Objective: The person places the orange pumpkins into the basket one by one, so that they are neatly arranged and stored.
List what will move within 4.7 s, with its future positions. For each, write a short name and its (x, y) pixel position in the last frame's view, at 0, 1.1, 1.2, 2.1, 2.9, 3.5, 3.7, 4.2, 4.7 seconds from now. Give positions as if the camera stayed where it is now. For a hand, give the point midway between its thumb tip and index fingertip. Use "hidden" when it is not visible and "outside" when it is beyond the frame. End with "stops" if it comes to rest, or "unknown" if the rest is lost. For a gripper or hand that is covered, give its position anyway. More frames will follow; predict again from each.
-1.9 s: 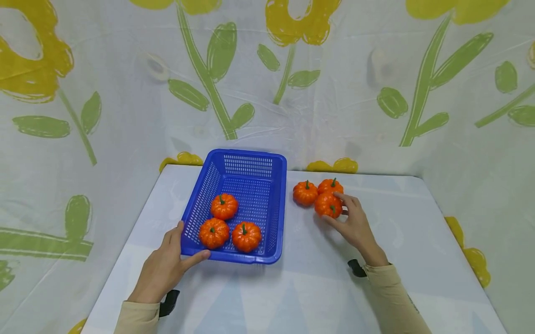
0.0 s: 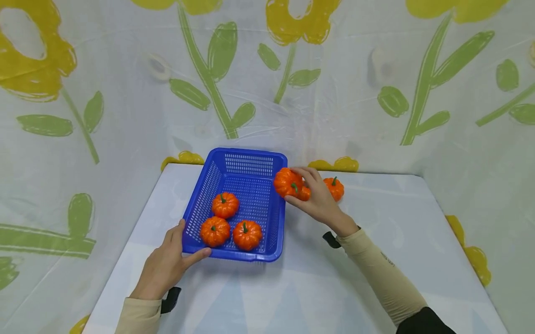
small orange pumpkin: (288, 184) (255, 191) (253, 193) (251, 204) stops
right hand: (286, 184) (250, 192) (248, 194) (245, 204) (246, 206) (244, 198) (250, 188) (291, 178) (330, 179)

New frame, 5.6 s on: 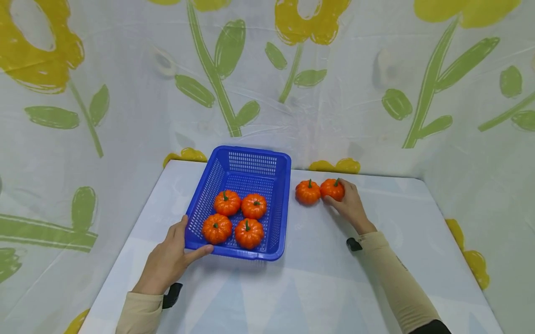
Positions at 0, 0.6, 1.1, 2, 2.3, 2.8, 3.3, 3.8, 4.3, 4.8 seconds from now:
small orange pumpkin: (333, 190) (333, 190) (336, 183) (303, 165) (284, 155) (251, 153) (242, 156) (238, 167) (238, 176) (238, 180)
right hand: (332, 189) (333, 189) (335, 182) (302, 164) (285, 155) (249, 151) (239, 155) (235, 166) (235, 175) (233, 178)

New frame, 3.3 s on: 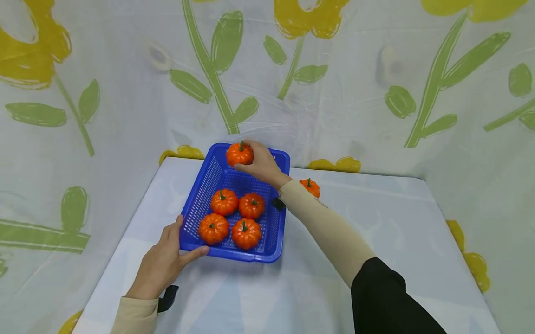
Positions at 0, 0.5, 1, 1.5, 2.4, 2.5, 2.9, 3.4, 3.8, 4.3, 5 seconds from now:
small orange pumpkin: (240, 155) (236, 166) (236, 175) stops
right hand: (237, 154) (233, 164) (233, 173) (231, 177) (232, 177) (232, 177) (234, 176) (235, 166) (260, 155) (305, 164) (309, 186)

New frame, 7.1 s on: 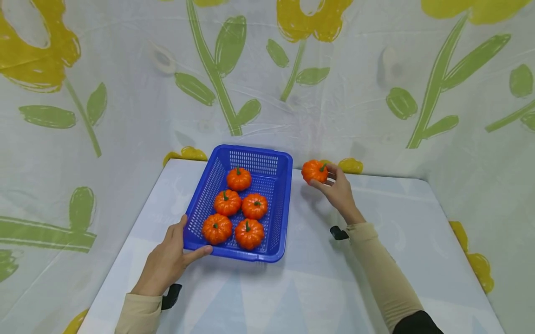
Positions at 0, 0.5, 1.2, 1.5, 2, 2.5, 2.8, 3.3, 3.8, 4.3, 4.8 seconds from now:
small orange pumpkin: (314, 173) (310, 156) (278, 162) (269, 166) (264, 170) (263, 176) stops
right hand: (317, 172) (313, 157) (278, 162) (268, 165) (261, 170) (259, 175) (259, 178) (260, 180) (260, 175) (285, 171) (348, 193)

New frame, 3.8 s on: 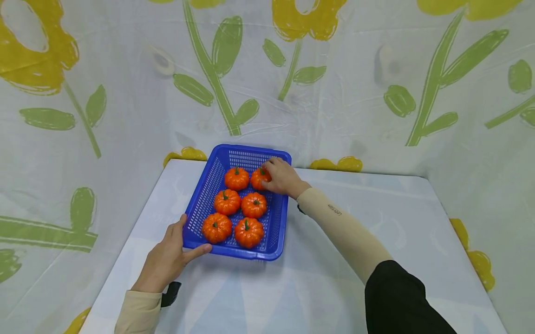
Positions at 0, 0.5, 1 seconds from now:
right hand: (259, 174) (283, 170) (346, 192)

